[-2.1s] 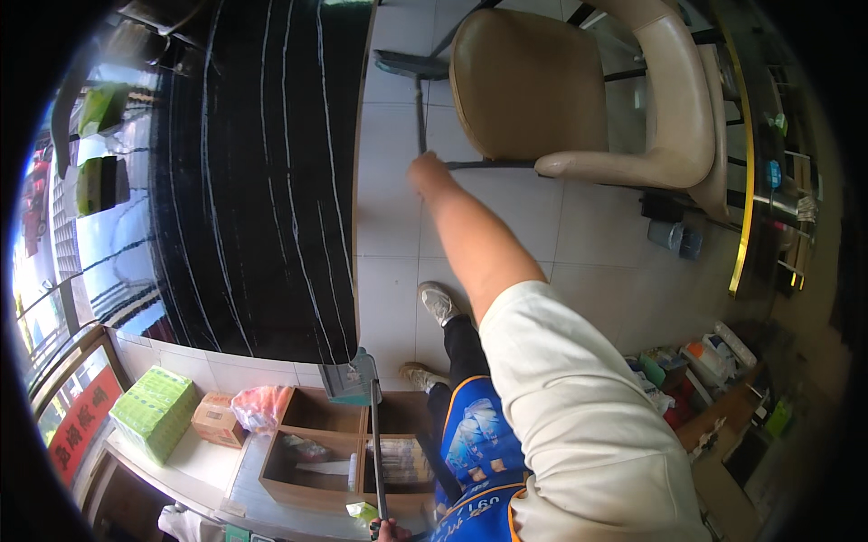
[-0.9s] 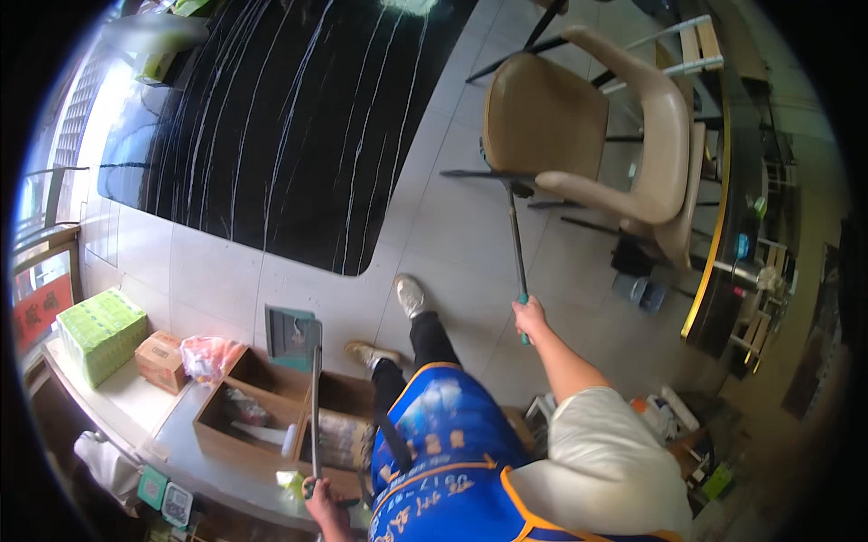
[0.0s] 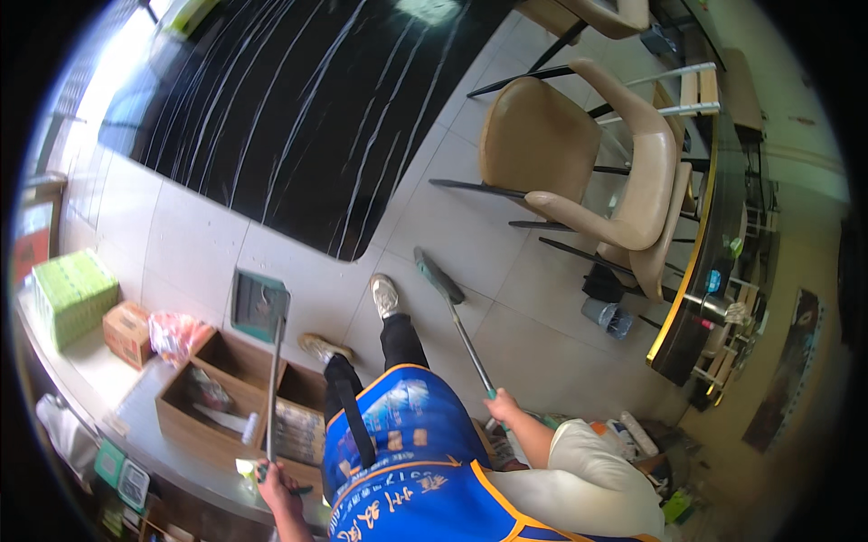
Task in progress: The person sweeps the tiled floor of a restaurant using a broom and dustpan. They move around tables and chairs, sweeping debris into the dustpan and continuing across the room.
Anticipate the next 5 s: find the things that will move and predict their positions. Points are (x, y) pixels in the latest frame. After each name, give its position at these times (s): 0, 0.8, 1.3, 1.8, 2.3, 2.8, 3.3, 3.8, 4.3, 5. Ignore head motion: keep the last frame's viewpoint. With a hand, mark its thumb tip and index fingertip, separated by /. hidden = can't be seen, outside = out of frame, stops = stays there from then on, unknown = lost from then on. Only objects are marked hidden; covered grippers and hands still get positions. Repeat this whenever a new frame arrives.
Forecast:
green broom with metal handle: (450, 304) (481, 270) (363, 304) (191, 273) (227, 277) (183, 194) (172, 196) (218, 255) (235, 240) (297, 379)
green long-handled dustpan: (260, 306) (229, 318) (215, 331) (159, 347) (163, 351) (162, 335) (171, 327) (197, 362) (224, 390) (339, 419)
left hand: (271, 465)/(267, 462) (252, 469)/(247, 466) (253, 475)/(247, 471) (229, 481)/(223, 478) (229, 473)/(224, 470) (233, 461)/(227, 458) (260, 458)/(254, 457) (311, 462)/(304, 461) (353, 472)/(348, 472) (447, 471)/(440, 473)
right hand: (488, 401)/(494, 400) (488, 322)/(489, 329) (347, 366)/(348, 369) (237, 335)/(242, 339) (255, 320)/(254, 325) (235, 272)/(243, 265) (219, 253)/(219, 252) (297, 292)/(300, 294) (286, 264)/(291, 271) (330, 366)/(327, 367)

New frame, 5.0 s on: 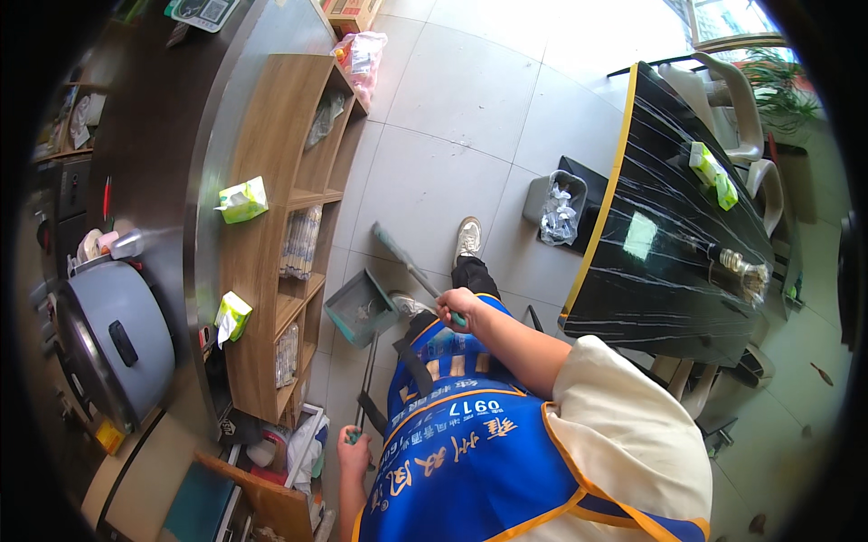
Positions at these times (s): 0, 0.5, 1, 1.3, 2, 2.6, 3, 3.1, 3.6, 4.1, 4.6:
green broom with metal handle: (410, 264) (492, 114) (499, 77) (403, 218) (452, 48) (481, 40) (411, 103) (426, 72) (549, 2) outside outside
green long-handled dustpan: (362, 309) (359, 294) (379, 271) (368, 305) (375, 252) (393, 187) (380, 224) (382, 215) (417, 83) (420, 74) (417, 69)
left hand: (367, 436)/(358, 430) (372, 437)/(362, 433) (380, 422)/(371, 416) (382, 436)/(376, 433) (386, 389)/(373, 387) (402, 334)/(391, 331) (381, 341)/(371, 341) (381, 329)/(370, 329) (419, 185)/(406, 185) (436, 167)/(423, 168) (412, 139)/(405, 137)
right hand: (438, 300)/(443, 302) (510, 124)/(508, 121) (503, 160)/(504, 164) (431, 269)/(435, 270) (487, 57)/(487, 55) (492, 98)/(493, 98) (432, 120)/(439, 118) (449, 90)/(454, 88) (566, 17)/(567, 18) (517, 18)/(520, 18) outside

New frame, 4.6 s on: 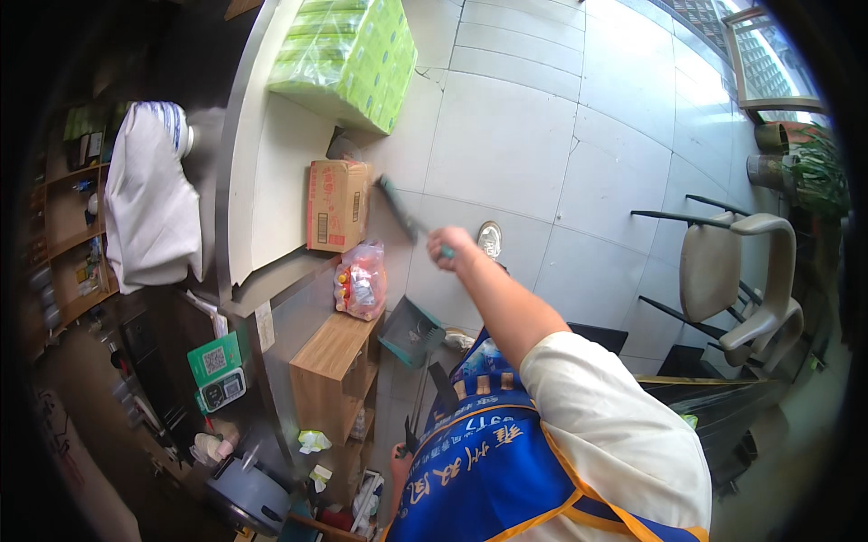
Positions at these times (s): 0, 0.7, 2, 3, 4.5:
green broom with metal handle: (410, 221) (518, 149) (426, 132) (412, 100) (551, 33)
green long-handled dustpan: (411, 333) (411, 266) (390, 231) (412, 196) (391, 173)
left hand: (407, 448)/(403, 444) (407, 392)/(403, 389) (434, 334)/(426, 333) (424, 322)/(413, 320) (399, 268)/(389, 270)
right hand: (433, 234)/(438, 237) (555, 223)/(553, 226) (525, 142)/(530, 145) (478, 130)/(476, 135) (593, 78)/(596, 86)

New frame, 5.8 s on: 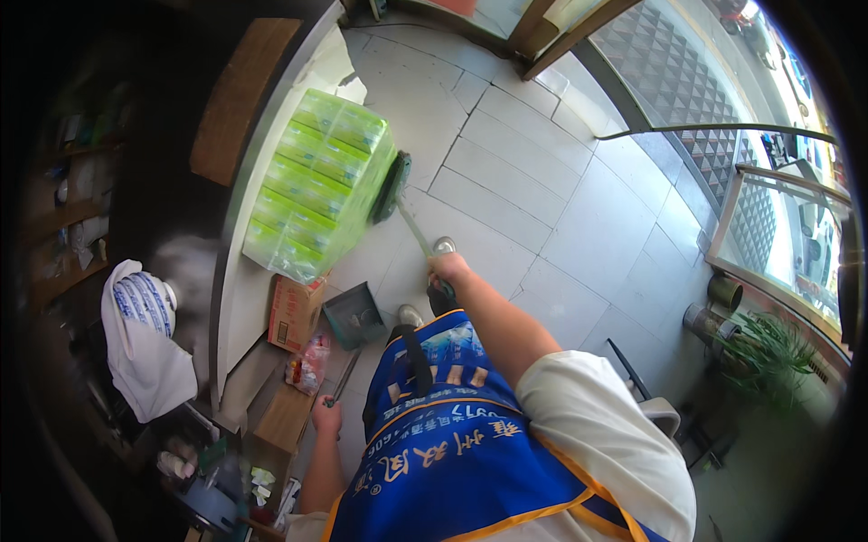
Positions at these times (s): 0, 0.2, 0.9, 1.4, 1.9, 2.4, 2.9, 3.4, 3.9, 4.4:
green broom with metal handle: (399, 203) (445, 212) (378, 293) (538, 317) (554, 372) (423, 450) (465, 436) (520, 413) (457, 452) (511, 441)
green long-handled dustpan: (354, 317) (352, 320) (357, 350) (398, 331) (526, 318) (535, 356) (525, 366) (546, 357) (544, 348) (550, 354)
left hand: (338, 403)/(331, 400) (335, 405)/(329, 401) (326, 426)/(322, 421) (344, 418)/(339, 412) (423, 375)/(420, 361) (484, 352)/(490, 344) (498, 378)/(502, 369) (520, 354)/(522, 346) (546, 332)/(549, 325) (551, 333)/(552, 328)
right hand: (436, 263)/(438, 273) (479, 274)/(478, 277) (402, 341)/(401, 341) (535, 366)/(538, 360) (494, 430)/(485, 436) (385, 449)/(380, 448) (456, 405)/(455, 405) (484, 403)/(480, 408) (445, 438)/(442, 441) (479, 427)/(471, 426)

